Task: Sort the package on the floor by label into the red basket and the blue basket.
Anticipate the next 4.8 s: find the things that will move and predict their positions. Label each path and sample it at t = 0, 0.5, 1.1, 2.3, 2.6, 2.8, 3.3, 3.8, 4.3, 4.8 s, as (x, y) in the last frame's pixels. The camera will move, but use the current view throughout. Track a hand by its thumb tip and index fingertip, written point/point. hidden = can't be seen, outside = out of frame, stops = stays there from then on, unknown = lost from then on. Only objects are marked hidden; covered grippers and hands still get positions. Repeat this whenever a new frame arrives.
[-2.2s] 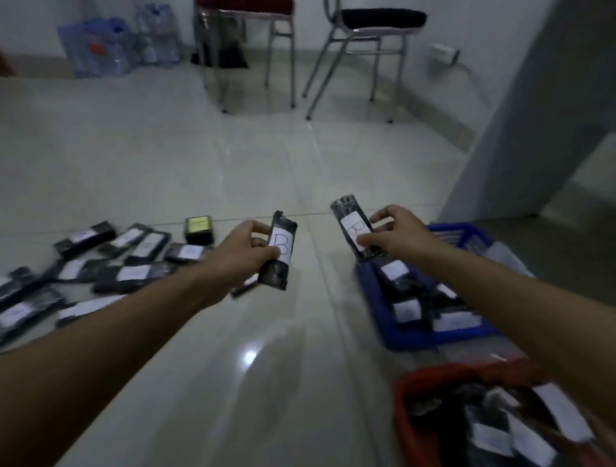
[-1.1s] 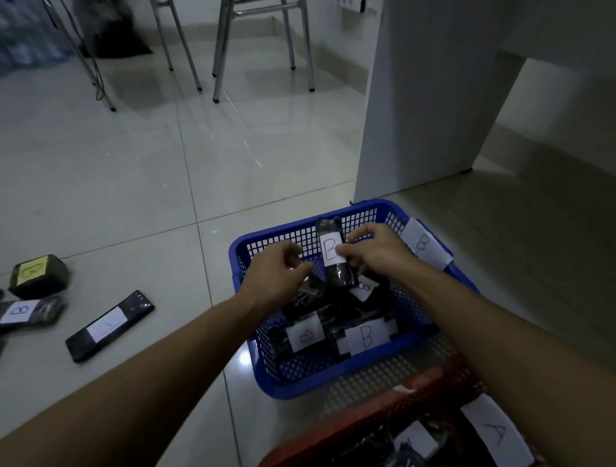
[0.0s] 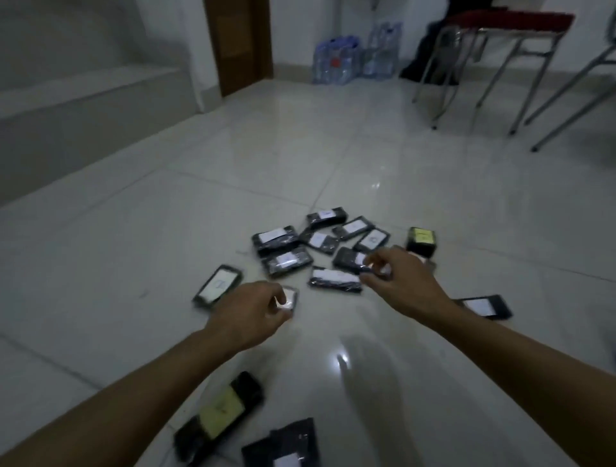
flat package with cream B label: (218, 286) (206, 283) (282, 280) outside outside outside stops
small black package with white B label: (286, 299) (271, 298) (342, 255) outside outside outside stops
long flat black package with white B label: (480, 307) (480, 307) (480, 307) (480, 307) (480, 307) (480, 307) (480, 307) (465, 311) (464, 279) (502, 273)
shiny wrapped package with blue B label: (422, 261) (422, 261) (422, 261) (422, 261) (422, 261) (422, 261) (422, 261) (422, 261) (415, 264) (448, 277)
left hand: (292, 310)/(285, 302) (223, 305)/(205, 288) (277, 302)/(278, 276) outside outside outside (488, 314)/(478, 284) (429, 323)/(422, 289) (409, 270)/(420, 247) (452, 292)/(456, 263)
right hand: (359, 275)/(365, 266) (252, 308)/(263, 270) (332, 268)/(339, 239) outside outside outside (505, 302)/(507, 290) (476, 321)/(466, 291) (461, 292)/(471, 273) (502, 286)/(513, 265)

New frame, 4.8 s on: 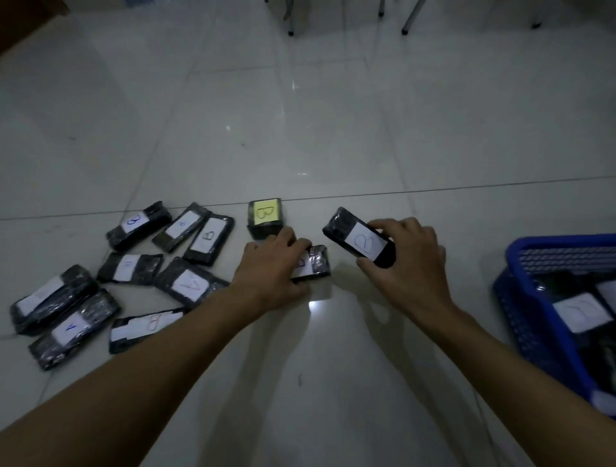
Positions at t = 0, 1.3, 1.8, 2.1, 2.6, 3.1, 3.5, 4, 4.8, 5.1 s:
long flat black package with white B label: (362, 239) outside outside stops
shiny wrapped package with blue B label: (304, 262) outside (596, 314) stops
slim black package with red B label: (146, 328) (146, 328) (146, 328) (146, 328) (146, 328) (146, 328) (161, 323) (116, 327) (135, 332) (230, 295)
short black package with blue B label: (130, 269) (130, 269) (130, 269) (130, 269) (130, 269) (130, 269) (130, 269) (130, 269) (166, 257) (311, 251)
left hand: (311, 283)/(311, 238) outside (611, 295)/(590, 245) (437, 276)/(420, 231) (152, 340)/(136, 289) (154, 349)/(138, 299) (149, 339)/(151, 296) (127, 345)/(106, 316) (141, 351)/(127, 320) (236, 322)/(222, 284)
right hand: (363, 258)/(372, 224) outside outside (471, 277)/(481, 251) (212, 328)/(223, 278) (184, 337)/(195, 283) (181, 314)/(181, 283) (138, 286)/(140, 254) (164, 284)/(171, 242) (310, 290)/(318, 244)

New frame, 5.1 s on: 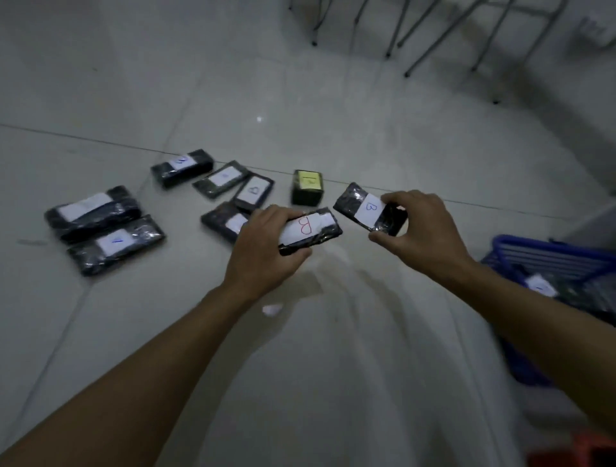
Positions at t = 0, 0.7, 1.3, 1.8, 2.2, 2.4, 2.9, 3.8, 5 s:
slim black package with red B label: (308, 229) (571, 342) (585, 359) (569, 362) stops
short black package with blue B label: (370, 210) (612, 298) (607, 328) (614, 329) (609, 327) stops
wide black pouch with white A label: outside outside outside outside outside outside outside (343, 365) outside
slim shiny package with blue A label: hidden hidden hidden hidden hidden hidden outside (478, 461) outside
left hand: (309, 252)/(301, 220) (573, 363)/(594, 326) (601, 377)/(605, 340) (606, 361)/(592, 338) (536, 330)/(517, 290) (414, 351)/(396, 299) outside (398, 385)/(373, 352) outside
right hand: (372, 236)/(381, 203) outside outside outside (547, 314)/(546, 289) (460, 325)/(456, 289) outside (463, 446)/(465, 426) outside

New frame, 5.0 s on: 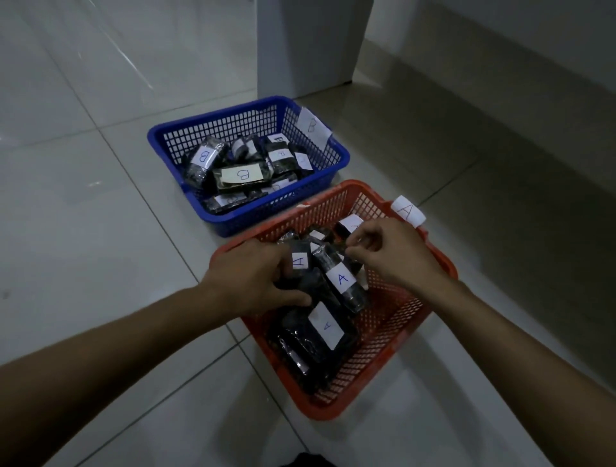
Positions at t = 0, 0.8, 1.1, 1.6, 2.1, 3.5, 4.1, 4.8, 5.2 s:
black package with yellow A label: outside outside outside outside outside (349, 217) (339, 213) stops
long black pouch with red A label: outside outside outside outside outside (373, 243) hidden hidden hidden
left hand: (311, 302)/(287, 273) outside outside outside outside (353, 240)/(355, 189) (301, 177)/(288, 148) outside outside
right hand: (345, 249)/(347, 248) (41, 461)/(51, 456) outside outside outside (377, 242)/(380, 223) (315, 154)/(313, 146) outside outside

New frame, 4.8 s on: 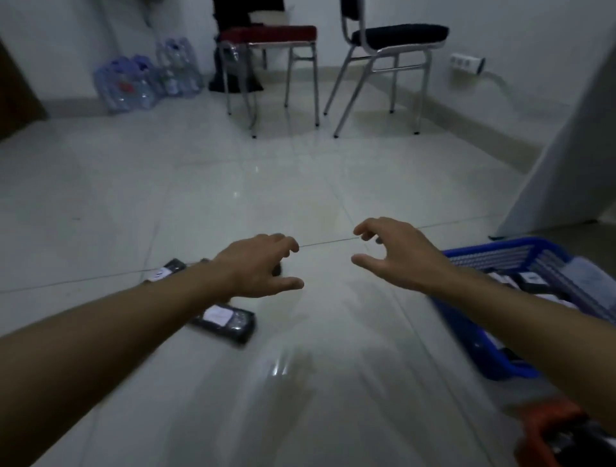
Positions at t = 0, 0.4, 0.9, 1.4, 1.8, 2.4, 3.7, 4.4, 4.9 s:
thick black package with white A label: (88, 341) (88, 341) (88, 341) (93, 337) (108, 329) (337, 277) outside outside hidden
thick black package with red A label: (222, 320) (222, 320) (206, 316) (171, 324) (170, 317) (393, 277) outside outside outside
left hand: (304, 279)/(299, 247) (206, 323)/(205, 298) (126, 357)/(118, 335) (93, 351)/(72, 322) (107, 347)/(92, 325) (335, 299)/(329, 270) outside outside outside/(613, 397)
right hand: (351, 257)/(354, 231) (256, 300)/(259, 270) (201, 340)/(211, 299) (171, 345)/(176, 307) (171, 337)/(176, 302) (393, 300)/(406, 270) outside outside outside

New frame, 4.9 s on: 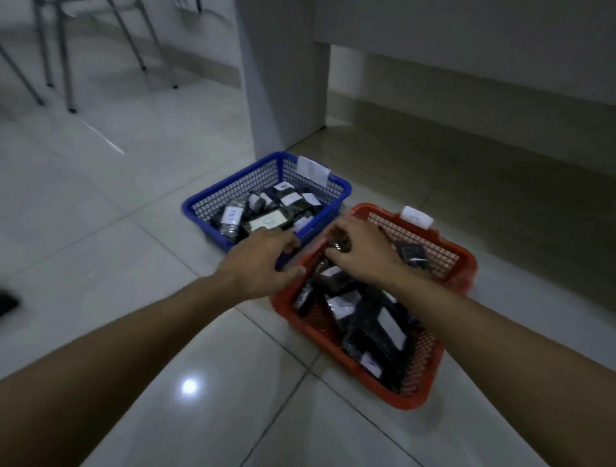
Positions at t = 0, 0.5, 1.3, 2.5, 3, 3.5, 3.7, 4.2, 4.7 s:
shiny black package with blue A label: outside outside outside outside outside (116, 196) (205, 181) (242, 191) (328, 174)
flat black package with white B label: outside outside outside outside outside (183, 155) (260, 166) (288, 195) (290, 191)
left hand: (308, 270)/(300, 244) (3, 344)/(0, 315) outside outside outside (102, 213)/(107, 187) (197, 196)/(203, 173) (239, 206)/(238, 179) (327, 189)/(323, 161)
right hand: (326, 252)/(323, 239) (64, 316)/(65, 289) outside outside outside (181, 178)/(189, 147) (256, 183)/(266, 159) (284, 208)/(293, 198) (335, 172)/(342, 164)

